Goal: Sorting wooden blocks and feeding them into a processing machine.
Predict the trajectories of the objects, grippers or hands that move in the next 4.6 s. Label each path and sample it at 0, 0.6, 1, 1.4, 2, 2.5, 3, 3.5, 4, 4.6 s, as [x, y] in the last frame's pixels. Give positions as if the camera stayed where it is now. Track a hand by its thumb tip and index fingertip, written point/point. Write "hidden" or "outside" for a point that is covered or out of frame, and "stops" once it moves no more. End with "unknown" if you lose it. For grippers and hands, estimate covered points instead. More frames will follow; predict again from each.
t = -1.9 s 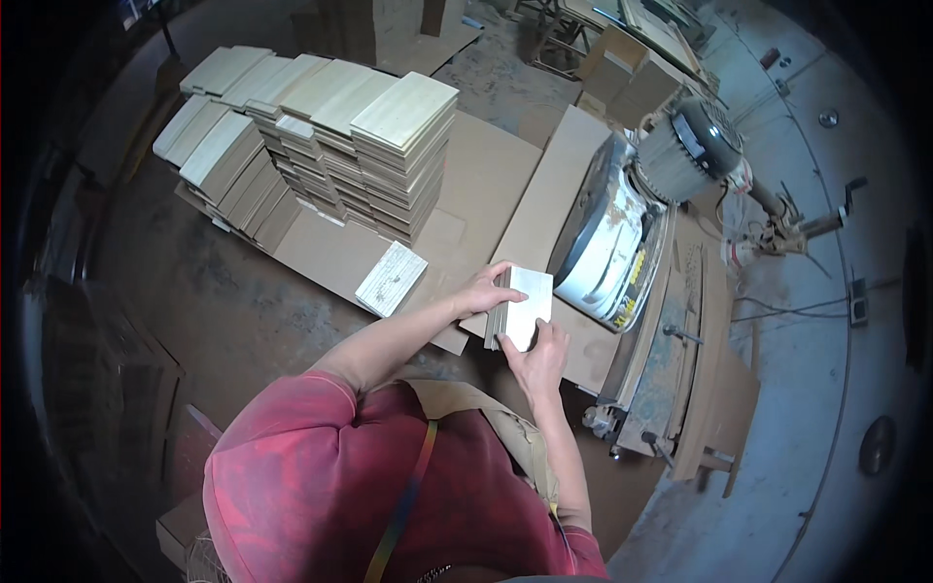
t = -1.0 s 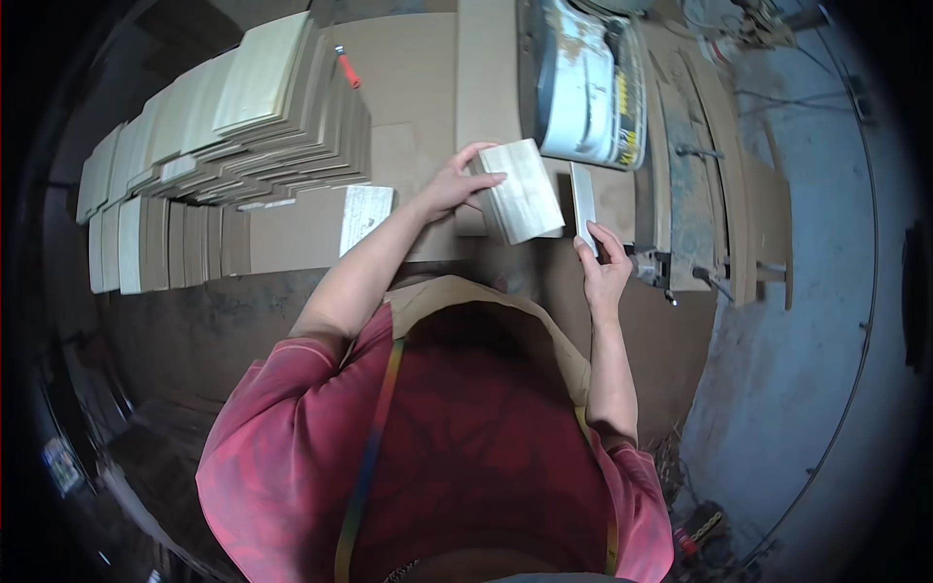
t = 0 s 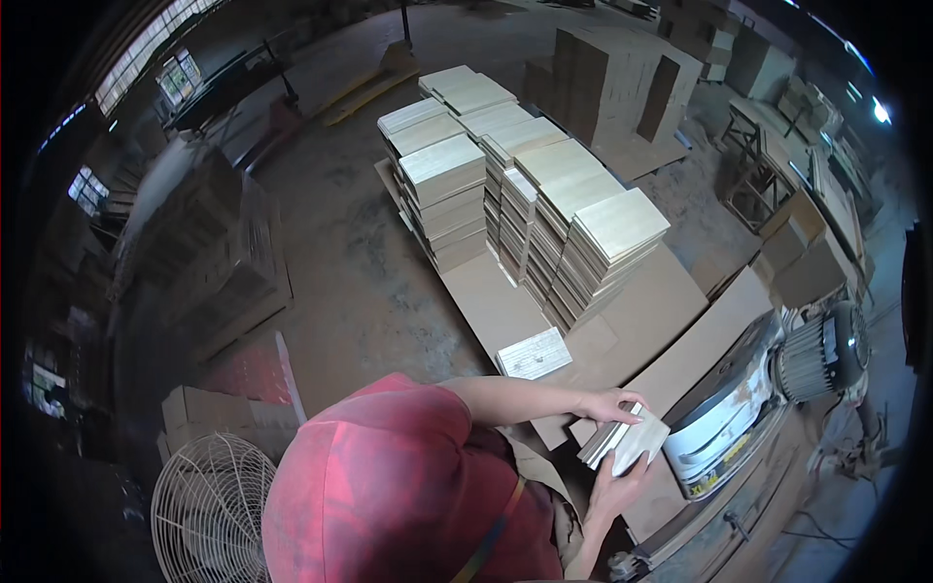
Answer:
stack of thin wooden boards: [620, 437] [626, 428] [608, 403] [607, 414] [616, 422] [607, 411] [609, 424] [612, 427] [616, 433] [618, 441]
thin wooden board: [640, 442] [645, 493] [646, 483] [658, 482] hidden hidden hidden hidden hidden hidden
thin wooden board: hidden hidden hidden hidden [626, 427] [655, 483] hidden hidden hidden hidden
thin wooden board: hidden hidden hidden hidden hidden hidden [632, 462] [668, 489] hidden hidden
thin wooden board: hidden hidden hidden hidden hidden hidden hidden hidden [629, 451] [662, 502]
left hand: [637, 420]/[646, 412] [627, 407]/[644, 394] [613, 383]/[628, 372] [614, 394]/[626, 384] [617, 397]/[633, 388] [609, 394]/[623, 381] [618, 408]/[633, 394] [621, 401]/[634, 387] [630, 417]/[640, 406] [624, 425]/[633, 410]
right hand: [614, 460]/[645, 453] [626, 494]/[644, 499] [619, 481]/[639, 484] [614, 436]/[642, 436] [600, 439]/[631, 439] [641, 475]/[654, 480] [599, 471]/[628, 474] [645, 451]/[664, 456] [598, 465]/[628, 463] [646, 494]/[665, 499]

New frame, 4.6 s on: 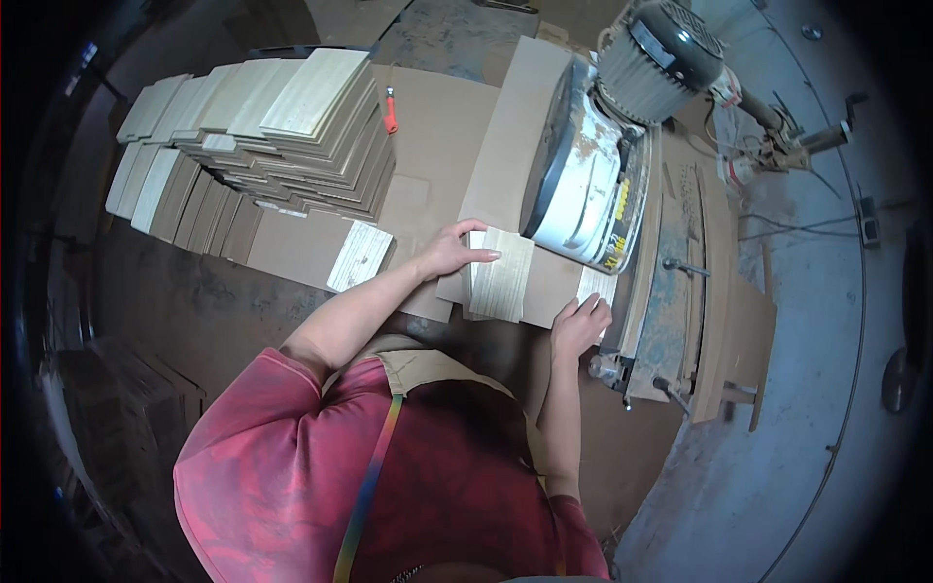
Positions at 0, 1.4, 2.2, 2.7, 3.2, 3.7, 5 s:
stack of thin wooden boards: [499, 274] [471, 267] [479, 276] [475, 277] [479, 274] [468, 274] [474, 280]
thin wooden board: hidden hidden hidden [580, 308] [596, 276] hidden hidden
thin wooden board: hidden hidden hidden hidden [490, 273] [579, 309] hidden
left hand: [490, 256]/[490, 236] [459, 246]/[465, 227] [464, 257]/[473, 234] [457, 262]/[470, 236] [465, 261]/[473, 235] [451, 260]/[464, 233] [463, 254]/[466, 236]
right hand: [572, 300]/[596, 293] [495, 271]/[520, 252] [489, 283]/[513, 265] [553, 319]/[581, 311] [463, 299]/[498, 274] [555, 321]/[578, 313] [495, 324]/[528, 305]

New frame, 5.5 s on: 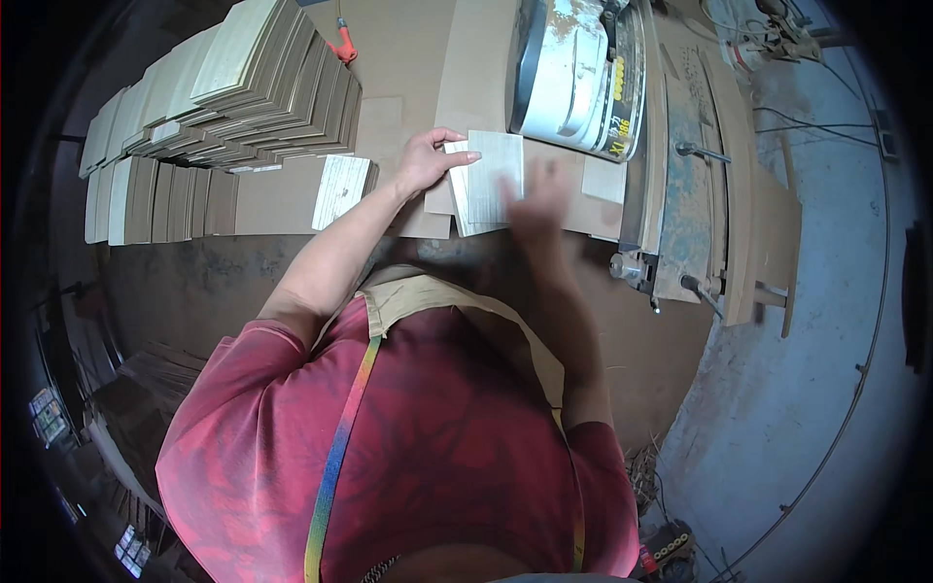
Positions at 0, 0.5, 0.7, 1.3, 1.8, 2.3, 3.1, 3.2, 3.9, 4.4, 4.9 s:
thin wooden board: [496, 176] [608, 192] [605, 180] hidden hidden hidden hidden hidden hidden hidden hidden
thin wooden board: hidden hidden [497, 175] [606, 185] hidden hidden hidden hidden hidden hidden hidden
thin wooden board: hidden hidden hidden hidden [594, 219] [609, 173] hidden hidden hidden hidden hidden
thin wooden board: hidden hidden hidden hidden hidden hidden [525, 206] [585, 218] hidden hidden hidden
thin wooden board: hidden hidden hidden hidden hidden hidden hidden hidden hidden [544, 218] [570, 228]
right hand: [514, 179]/[541, 156] [581, 193]/[606, 181] [488, 190]/[518, 164] [577, 185]/[604, 177] [566, 243]/[589, 228] [490, 225]/[514, 200] [507, 234]/[535, 211] [561, 239]/[585, 224] [573, 217]/[594, 202] [519, 245]/[546, 222] [545, 254]/[565, 235]

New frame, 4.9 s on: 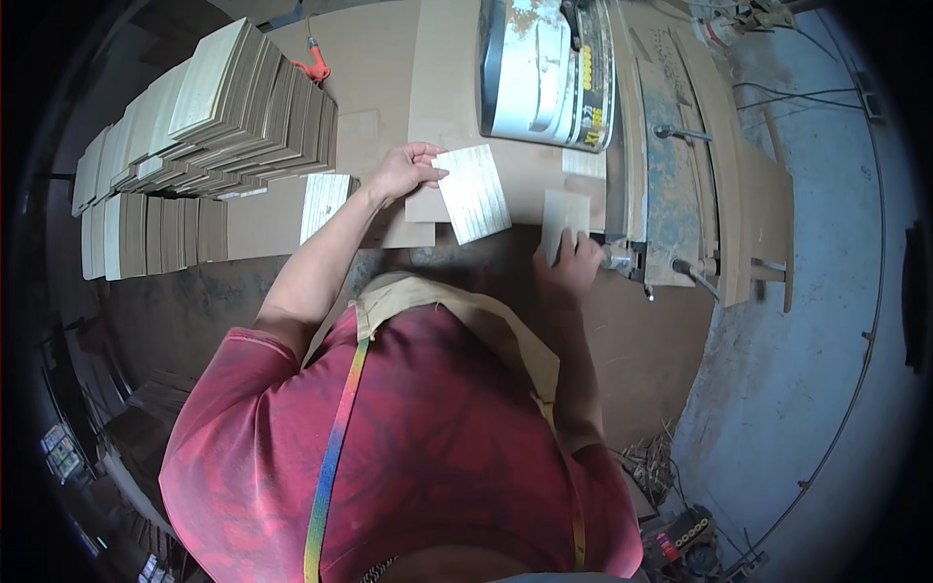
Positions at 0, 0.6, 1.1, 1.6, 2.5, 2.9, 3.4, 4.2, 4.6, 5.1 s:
stack of thin wooden boards: [472, 192] [486, 197] [481, 196] [486, 199] [490, 207] hidden hidden hidden hidden hidden
stack of thin wooden boards: [327, 207] [327, 207] [327, 207] [327, 207] [327, 207] [327, 207] [327, 207] [367, 225] [349, 222] [447, 210]
thin wooden board: [566, 224] [585, 172] [585, 172] hidden hidden hidden hidden hidden hidden hidden
thin wooden board: hidden [502, 183] [538, 201] [581, 169] hidden hidden hidden hidden hidden hidden
thin wooden board: hidden hidden hidden hidden [490, 207] [566, 186] [611, 206] hidden hidden hidden
left hand: [444, 170]/[444, 163] [467, 173]/[461, 167] [454, 170]/[456, 161] [463, 166]/[463, 162] [468, 171]/[463, 171] [513, 184]/[510, 185] [332, 217]/[318, 219] [398, 214]/[383, 234] [405, 221]/[391, 225] [462, 165]/[462, 128]
right hand: [543, 252]/[561, 231] [487, 211]/[507, 184] [527, 233]/[543, 206] [561, 171]/[579, 157] [542, 180]/[557, 167] [548, 210]/[561, 193] [590, 211]/[604, 201] [416, 232]/[422, 238] [421, 228]/[428, 225] [511, 179]/[502, 169]

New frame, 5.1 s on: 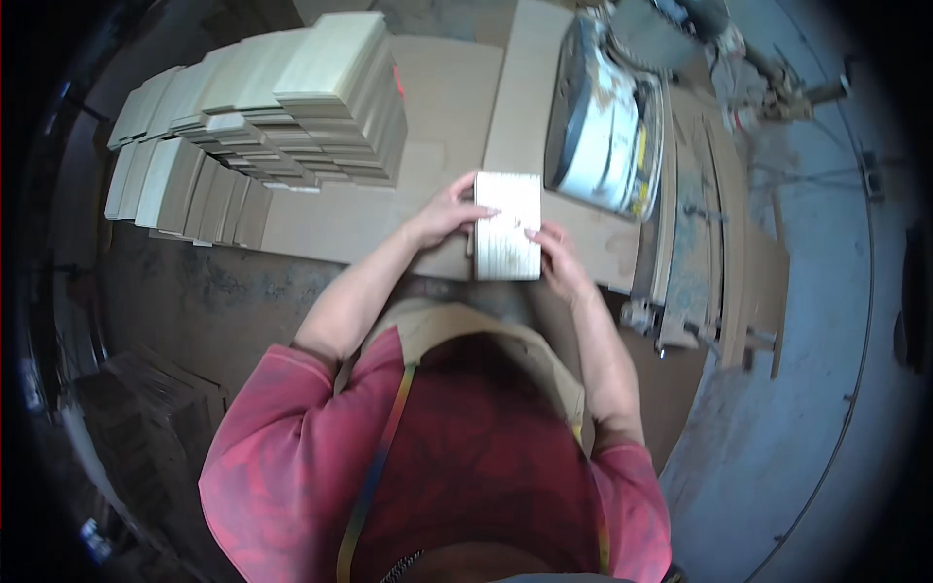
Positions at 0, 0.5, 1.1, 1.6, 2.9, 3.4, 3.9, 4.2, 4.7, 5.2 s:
stack of thin wooden boards: [507, 226] [567, 235] [554, 236] [558, 237] [544, 229] [542, 228] [549, 230] [534, 228] [540, 227] [549, 230]
thin wooden board: hidden [529, 218] [567, 232] [593, 223] hidden hidden hidden hidden hidden hidden
thin wooden board: hidden hidden hidden hidden [611, 251] [614, 221] hidden hidden hidden hidden
thin wooden board: hidden hidden hidden hidden hidden [551, 229] [606, 229] hidden hidden hidden
thin wooden board: hidden hidden hidden hidden hidden hidden hidden [571, 242] [610, 226] hidden
thin wooden board: hidden hidden hidden hidden hidden hidden hidden hidden [528, 213] [609, 234]
left hand: [489, 206]/[494, 172] [515, 205]/[520, 179] [504, 208]/[516, 181] [497, 203]/[497, 186] [516, 201]/[520, 187] [510, 205]/[506, 188] [512, 194]/[509, 180] [508, 202]/[506, 180] stops
right hand: [531, 228]/[524, 218] [517, 249]/[542, 226] [548, 264]/[566, 250] [565, 233]/[587, 223] [586, 265]/[610, 258] [514, 260]/[554, 231] [575, 223]/[598, 211] [544, 262]/[574, 244] [507, 236]/[539, 211] [585, 237]/[609, 228]

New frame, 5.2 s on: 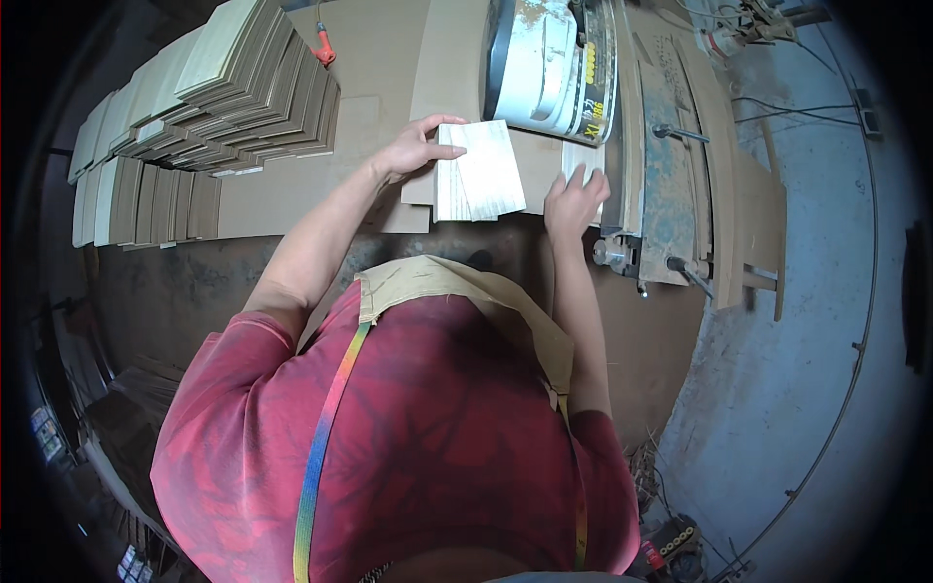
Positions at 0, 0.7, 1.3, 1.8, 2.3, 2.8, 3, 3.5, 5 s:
stack of thin wooden boards: [478, 171] [469, 169] [467, 171] [467, 168] [465, 179] [470, 179] [454, 173] [467, 174] [471, 176]
thin wooden board: hidden hidden hidden [487, 156] [579, 188] [582, 156] hidden hidden hidden
thin wooden board: hidden hidden hidden hidden hidden [494, 159] [554, 196] [577, 161] hidden
left hand: [463, 149]/[465, 128] [459, 143]/[462, 131] [466, 136]/[456, 135] [463, 130]/[457, 130] [458, 149]/[463, 140] [469, 150]/[463, 139] [448, 140]/[440, 132] [458, 153]/[458, 130] [458, 147]/[464, 135]
right hand: [557, 177]/[582, 165] [552, 173]/[575, 161] [479, 189]/[504, 163] [495, 180]/[533, 152] [552, 201]/[581, 187] [471, 193]/[504, 162] [526, 220]/[562, 200] [476, 192]/[504, 161] [524, 218]/[553, 198]

